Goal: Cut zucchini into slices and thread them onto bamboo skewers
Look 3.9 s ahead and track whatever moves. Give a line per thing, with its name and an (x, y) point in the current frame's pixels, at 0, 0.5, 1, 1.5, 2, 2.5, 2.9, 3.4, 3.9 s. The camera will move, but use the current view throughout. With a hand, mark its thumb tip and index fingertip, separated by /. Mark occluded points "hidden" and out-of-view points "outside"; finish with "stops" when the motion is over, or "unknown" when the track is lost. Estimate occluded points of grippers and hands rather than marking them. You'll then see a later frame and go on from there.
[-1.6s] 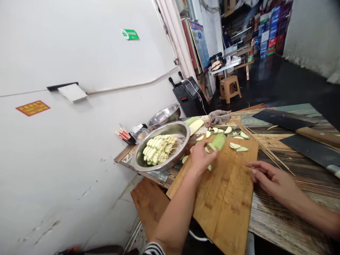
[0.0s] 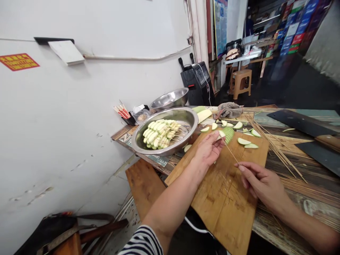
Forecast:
bamboo skewer: (238, 163) (253, 160) (237, 162) (236, 163) (236, 163) (237, 164) (236, 165) (233, 162) (240, 170)
half-moon zucchini slice: (222, 134) (217, 135) (215, 134) (214, 134) (214, 134) (217, 136) (218, 136) (222, 138) (226, 140)
left hand: (218, 133)/(218, 133) (215, 132)/(218, 132) (211, 131)/(215, 131) (210, 131)/(214, 130) (210, 131)/(214, 131) (213, 132)/(216, 133) (215, 132)/(218, 133) (220, 134)/(223, 134) (224, 137)/(226, 136)
right hand: (239, 166)/(234, 166) (250, 161)/(252, 165) (241, 170)/(236, 164) (243, 170)/(237, 165) (242, 170)/(236, 165) (241, 171)/(235, 167) (237, 166)/(231, 167) (228, 159)/(232, 164) (230, 157)/(233, 161)

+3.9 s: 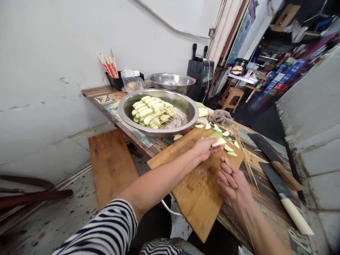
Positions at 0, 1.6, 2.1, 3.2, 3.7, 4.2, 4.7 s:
bamboo skewer: (227, 170) (225, 172) (223, 161) (234, 168) (235, 167) (228, 170) (223, 171)
half-moon zucchini slice: (218, 142) (219, 146) (210, 133) (235, 158) (235, 158) (228, 163) (223, 166)
half-moon zucchini slice: hidden hidden hidden hidden (209, 141) (211, 135) (209, 131)
left hand: (218, 139)/(221, 139) (220, 142)/(221, 143) (210, 130)/(212, 130) (216, 145)/(208, 141) (213, 145)/(206, 139) (209, 130)/(213, 128) (207, 129)/(210, 126)
right hand: (224, 157)/(222, 161) (222, 156)/(218, 160) (223, 160)/(218, 162) (236, 163)/(228, 165) (237, 163)/(228, 165) (232, 169)/(223, 170) (226, 173)/(219, 174)

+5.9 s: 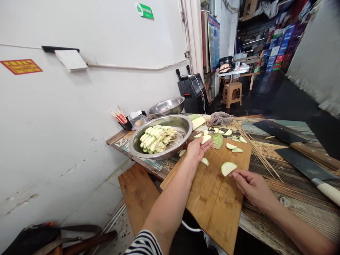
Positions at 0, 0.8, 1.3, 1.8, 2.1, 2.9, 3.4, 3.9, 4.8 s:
bamboo skewer: (231, 174) (230, 173) (228, 176) (228, 175) (228, 174) (230, 173) (234, 166) (239, 165) (232, 170)
half-moon zucchini slice: (228, 168) (228, 167) (227, 171) (227, 169) (227, 169) (229, 166) (232, 160) (239, 159) (229, 164)
half-moon zucchini slice: (206, 139) (209, 138) (209, 141) (211, 142) (212, 142) (220, 147) (228, 150) (235, 149) (222, 154)
left hand: (203, 137)/(204, 137) (204, 135)/(208, 136) (206, 137)/(208, 137) (209, 139)/(211, 139) (210, 139)/(212, 139) (218, 143)/(220, 143) (224, 144)/(227, 145) (221, 147)/(210, 143) (205, 133)/(209, 133)
right hand: (231, 173)/(228, 179) (231, 172)/(227, 178) (229, 176)/(226, 183) (229, 175)/(226, 180) (229, 174)/(226, 180) (232, 172)/(227, 178) (234, 167)/(229, 171) (240, 163)/(235, 166) (231, 170)/(229, 173)

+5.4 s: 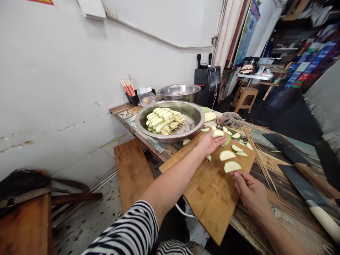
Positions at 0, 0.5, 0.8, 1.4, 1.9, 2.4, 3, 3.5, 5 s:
half-moon zucchini slice: (227, 155) (227, 155) (226, 156) (225, 156) (226, 155) (227, 155) (230, 153) (234, 150) (233, 149)
half-moon zucchini slice: (218, 133) (219, 133) (217, 134) (216, 134) (220, 136) (223, 140) (229, 143) (231, 139) (229, 139)
left hand: (213, 130)/(221, 131) (215, 130)/(220, 131) (215, 132)/(218, 132) (214, 131)/(217, 131) (217, 133)/(221, 134) (220, 135)/(224, 136) (226, 139)/(228, 140) (234, 143)/(241, 146) (232, 142)/(238, 146)
right hand: (234, 173)/(229, 175) (234, 172)/(230, 175) (232, 173)/(229, 175) (232, 174)/(228, 176) (232, 173)/(229, 176) (233, 174)/(228, 176) (233, 172)/(228, 175) (239, 167)/(233, 170) (237, 171)/(231, 176)

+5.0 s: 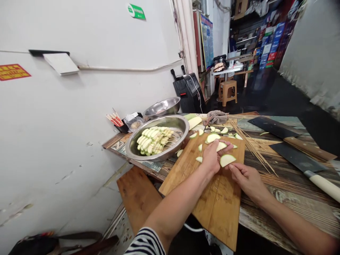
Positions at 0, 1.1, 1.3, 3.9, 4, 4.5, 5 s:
half-moon zucchini slice: (221, 146) (220, 154) (220, 152) hidden (224, 152) (221, 157) (221, 157)
half-moon zucchini slice: (213, 137) (210, 141) (217, 144) hidden (219, 144) (215, 148) (215, 148)
left hand: (218, 139)/(224, 142) (206, 136)/(213, 137) (211, 138)/(217, 139) (202, 130)/(204, 129) (201, 131)/(204, 130) (197, 131)/(204, 130) (198, 131)/(205, 130)

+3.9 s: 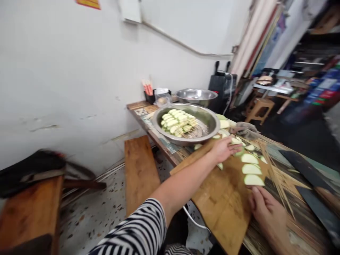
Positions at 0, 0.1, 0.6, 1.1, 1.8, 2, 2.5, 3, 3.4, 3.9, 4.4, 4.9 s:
bamboo skewer: hidden (255, 188) (250, 191) stops
half-moon zucchini slice: hidden (254, 181) (249, 184) stops
half-moon zucchini slice: hidden (251, 170) (246, 173) (246, 173) (244, 173) stops
half-moon zucchini slice: hidden (249, 159) (243, 162) (243, 161) (241, 162) stops
left hand: (236, 138)/(239, 137) (233, 137)/(238, 139) (228, 135)/(237, 138) (229, 136)/(239, 139) (235, 140)/(235, 141) (234, 139)/(235, 139) (233, 140)/(234, 140) (233, 140)/(233, 140) stops

